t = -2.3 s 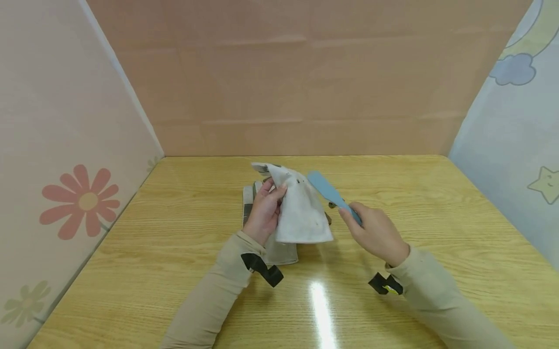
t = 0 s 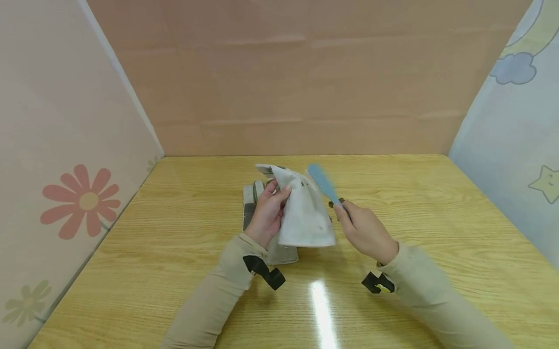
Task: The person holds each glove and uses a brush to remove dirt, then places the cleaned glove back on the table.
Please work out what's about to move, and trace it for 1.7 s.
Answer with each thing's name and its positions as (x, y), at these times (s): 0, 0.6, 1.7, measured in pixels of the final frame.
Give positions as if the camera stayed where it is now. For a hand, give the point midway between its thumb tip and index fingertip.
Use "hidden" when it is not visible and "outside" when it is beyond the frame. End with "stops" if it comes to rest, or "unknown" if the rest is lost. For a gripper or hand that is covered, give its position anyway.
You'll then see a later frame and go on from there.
blue cleaning brush: (330, 192) (330, 196) (372, 171)
white work glove with green finger trim: (300, 207) (303, 206) (355, 194)
left hand: (293, 181) (294, 182) (357, 173)
right hand: (343, 218) (344, 221) (383, 202)

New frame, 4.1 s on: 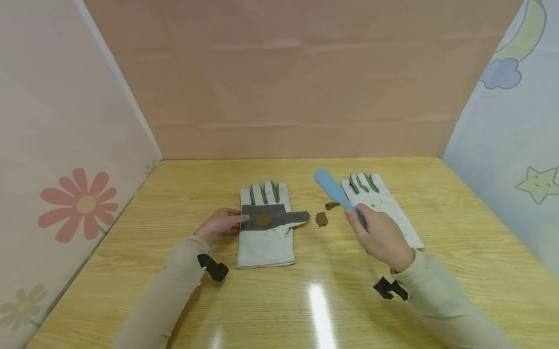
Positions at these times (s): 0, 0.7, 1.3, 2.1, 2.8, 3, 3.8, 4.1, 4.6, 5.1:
blue cleaning brush: (341, 197) (334, 203) (329, 205) (304, 207) (306, 205) stops
white work glove with gray palm patch: (266, 225) (267, 224) (270, 213) (283, 209) stops
left hand: (248, 218) (253, 216) (261, 198) (277, 190) stops
right hand: (358, 222) (350, 227) (344, 229) (321, 230) stops

